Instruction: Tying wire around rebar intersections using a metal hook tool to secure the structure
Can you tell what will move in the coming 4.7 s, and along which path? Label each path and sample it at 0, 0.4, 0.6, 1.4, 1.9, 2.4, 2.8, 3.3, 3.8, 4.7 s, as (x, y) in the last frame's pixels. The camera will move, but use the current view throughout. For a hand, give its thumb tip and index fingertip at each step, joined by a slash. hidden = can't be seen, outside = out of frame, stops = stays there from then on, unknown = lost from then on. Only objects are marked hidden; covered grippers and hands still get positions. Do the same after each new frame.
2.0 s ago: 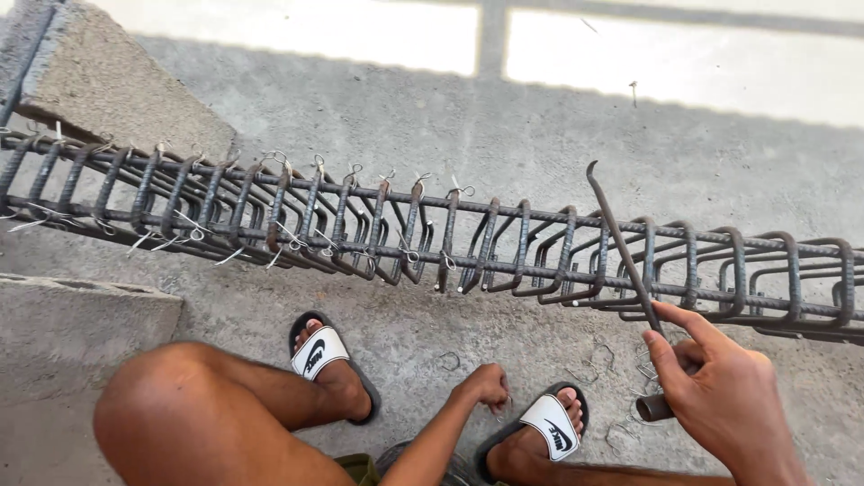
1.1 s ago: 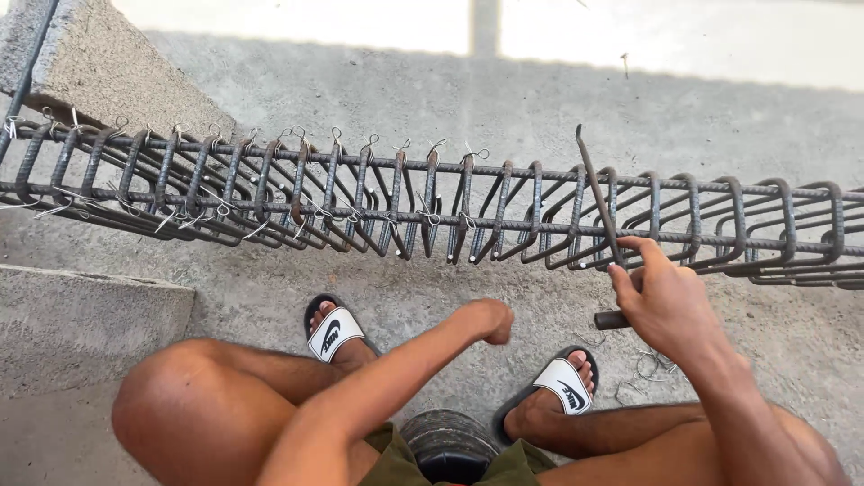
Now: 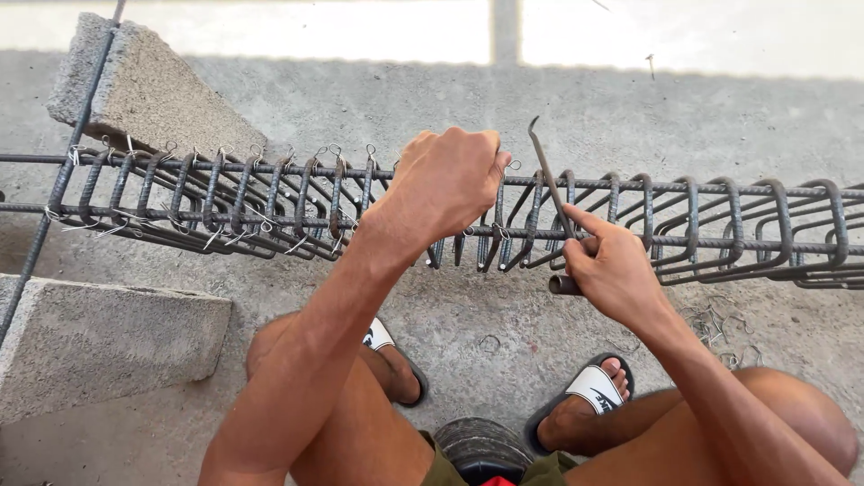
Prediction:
metal rebar tying hook tool: (559, 209) (572, 200) (562, 206) (531, 230) (670, 185) (677, 200) (687, 206) (689, 204) stops
short piece of tie wire: hidden hidden hidden hidden (541, 181) (548, 203) (562, 199) (579, 194) (595, 190) (584, 219)
left hand: (503, 158)/(480, 175) (496, 162)/(476, 180) (496, 164)/(476, 182) (495, 164)/(477, 180) (525, 173)/(537, 209) (558, 180)/(570, 212) (565, 179)/(577, 209) (609, 193)/(622, 198) (611, 186)/(608, 197) (600, 195)/(592, 233)
right hand: (573, 248)/(564, 213) (577, 238)/(570, 202) (576, 241)/(562, 206) (529, 282)/(531, 269) (659, 235)/(669, 213) (665, 250)/(682, 213) (700, 219)/(700, 207) (573, 231)/(585, 227) (589, 217)/(595, 217) (604, 216)/(595, 219)

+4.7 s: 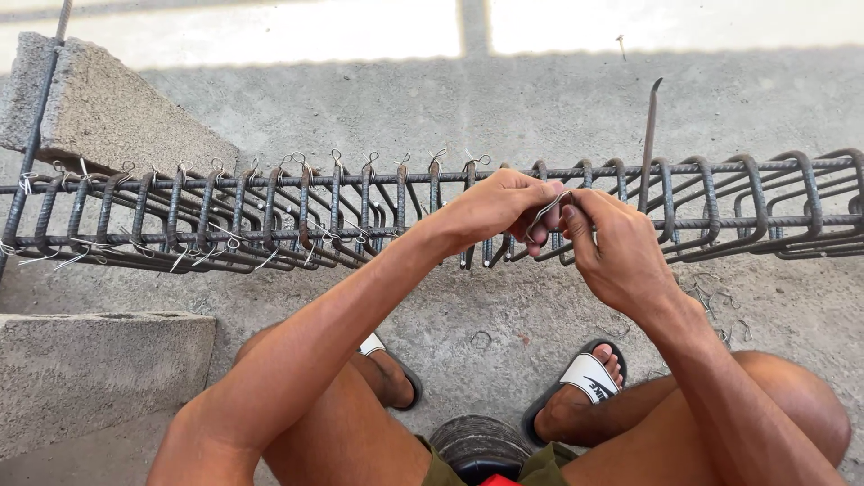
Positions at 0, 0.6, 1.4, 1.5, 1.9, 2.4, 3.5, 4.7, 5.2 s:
short piece of tie wire: (545, 211) (558, 204) (559, 207) (559, 208) hidden hidden (564, 221) hidden hidden
left hand: (558, 185)/(553, 225) (566, 172)/(566, 213) (565, 193)/(560, 221) (563, 196)/(559, 222) (557, 210)/(545, 233) (561, 214)/(553, 237) (558, 210)/(547, 233) (553, 226)/(541, 250) (545, 235)/(532, 260)
right hand: (565, 206)/(557, 209) (565, 208)/(572, 204) (563, 216)/(578, 227) (564, 218)/(575, 223) (581, 229)/(575, 235) (564, 226)/(567, 227) (575, 225)/(578, 219) (581, 226)/(575, 236) (595, 227)/(569, 229)

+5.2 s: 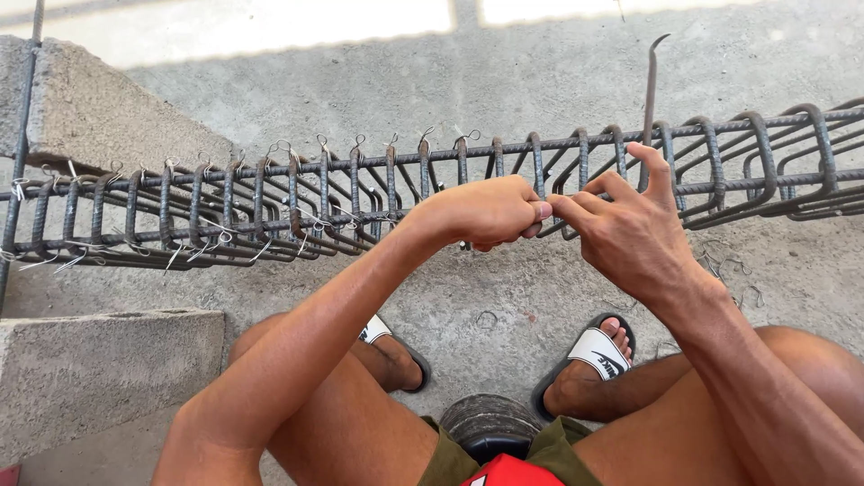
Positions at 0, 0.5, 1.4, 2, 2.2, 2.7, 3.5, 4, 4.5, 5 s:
short piece of tie wire: hidden (549, 186) (560, 205) (559, 209) (550, 213) (556, 202) (565, 157) (568, 136) (553, 134) (546, 140)
left hand: (537, 211)/(525, 238) (537, 170)/(531, 222) (557, 191)/(533, 225) (551, 211)/(530, 248) (539, 201)/(523, 249) (545, 206)/(531, 234) (571, 147)/(555, 161) (581, 117)/(583, 130) (562, 114)/(565, 130) (545, 106)/(557, 142)
right hand: (588, 200)/(561, 204) (578, 199)/(568, 185) (606, 205)/(568, 194) (577, 217)/(566, 201) (556, 224)/(554, 211) (561, 209)/(574, 227) (578, 194)/(560, 199) (570, 186)/(558, 189) (569, 182)/(548, 170) (568, 202)/(541, 190)

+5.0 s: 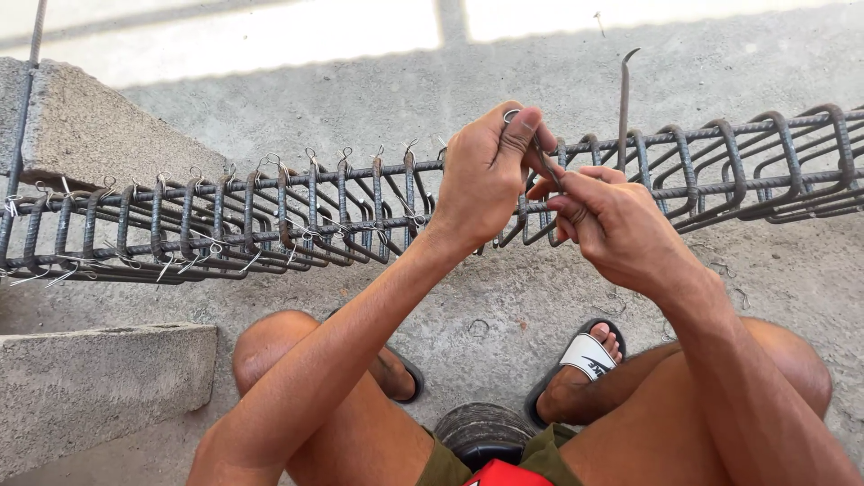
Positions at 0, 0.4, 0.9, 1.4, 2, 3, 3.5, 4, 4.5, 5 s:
metal rebar tying hook tool: (621, 151) (622, 147) (626, 148) (623, 148) (624, 147) (622, 149) (622, 146) (620, 148) (628, 140) (636, 140)
short piece of tie wire: (537, 149) (540, 137) (547, 146) (540, 166) (546, 171) (526, 180) (532, 163) (545, 149) (542, 152) (533, 173)
left hand: (535, 116)/(548, 151) (535, 108)/(556, 141) (543, 120)/(546, 123) (524, 135)/(495, 162) (506, 140)/(485, 189) (510, 124)/(493, 167) (502, 119)/(494, 169) (494, 141)/(462, 170) (456, 197)/(464, 203) (475, 120)/(468, 128)
right hand: (561, 209)/(534, 197) (560, 208)/(564, 168) (570, 201)/(575, 195) (574, 209)/(573, 200) (577, 199)/(584, 185) (558, 238)/(554, 218) (568, 196)/(576, 185) (591, 184)/(595, 180) (589, 184)/(594, 180) (572, 192)/(578, 189)

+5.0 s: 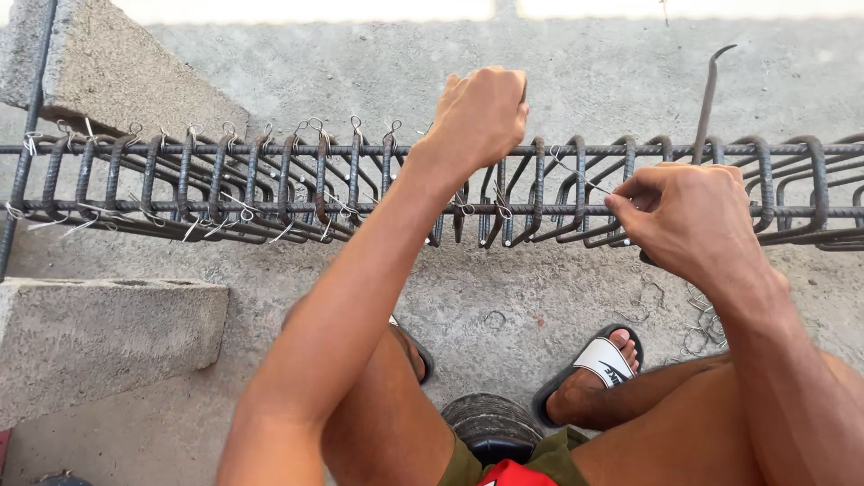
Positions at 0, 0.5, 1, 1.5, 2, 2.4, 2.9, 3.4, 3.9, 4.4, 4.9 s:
metal rebar tying hook tool: (698, 153) (704, 151) (707, 156) (701, 165) (700, 166) (703, 165) (699, 171) (694, 169) (696, 167) (689, 168) (685, 167)
short piece of tie wire: (576, 174) (570, 190) (564, 189) (551, 177) (554, 178) (552, 176) (535, 161) (528, 152) hidden hidden hidden
left hand: (520, 109)/(511, 117) (541, 128)/(522, 134) (546, 114)/(526, 119) (527, 136)/(521, 146) (478, 100)/(489, 108) (516, 132)/(513, 144) (511, 119)/(510, 127) (504, 113)/(515, 109) (537, 108)/(547, 109) (523, 146)/(524, 140) (540, 162)/(520, 133)
right hand: (617, 200)/(623, 197) (615, 210)/(616, 213) (593, 201)/(592, 216) (567, 196)/(575, 198) (570, 194)/(578, 198) (568, 194)/(575, 196) (560, 184)/(568, 184) (553, 176)/(556, 177) (557, 157)/(561, 160) (560, 162)/(565, 162) (560, 156)/(560, 149)

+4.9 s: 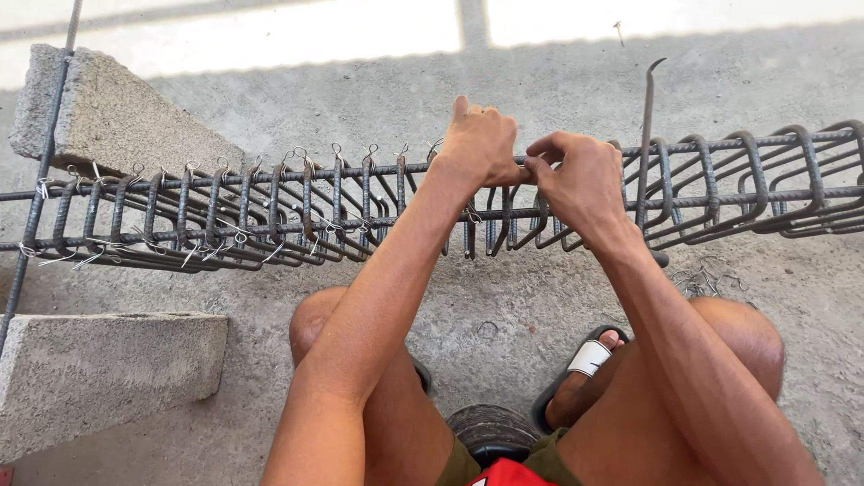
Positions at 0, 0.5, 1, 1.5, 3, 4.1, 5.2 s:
metal rebar tying hook tool: (644, 167) (642, 167) (645, 166) (646, 156) (627, 137) (570, 156) (591, 240)
left hand: (514, 171)/(495, 147) (523, 168)/(494, 148) (537, 171)/(492, 144) (527, 147)/(506, 126) (501, 134)/(510, 133) (508, 137)/(513, 132) (522, 145)/(528, 135)
right hand: (532, 164)/(532, 158) (536, 163)/(530, 153) (539, 164)/(533, 153) (551, 146)/(548, 137) (634, 171)/(635, 147) (586, 182)/(571, 165) (632, 284)/(618, 251)

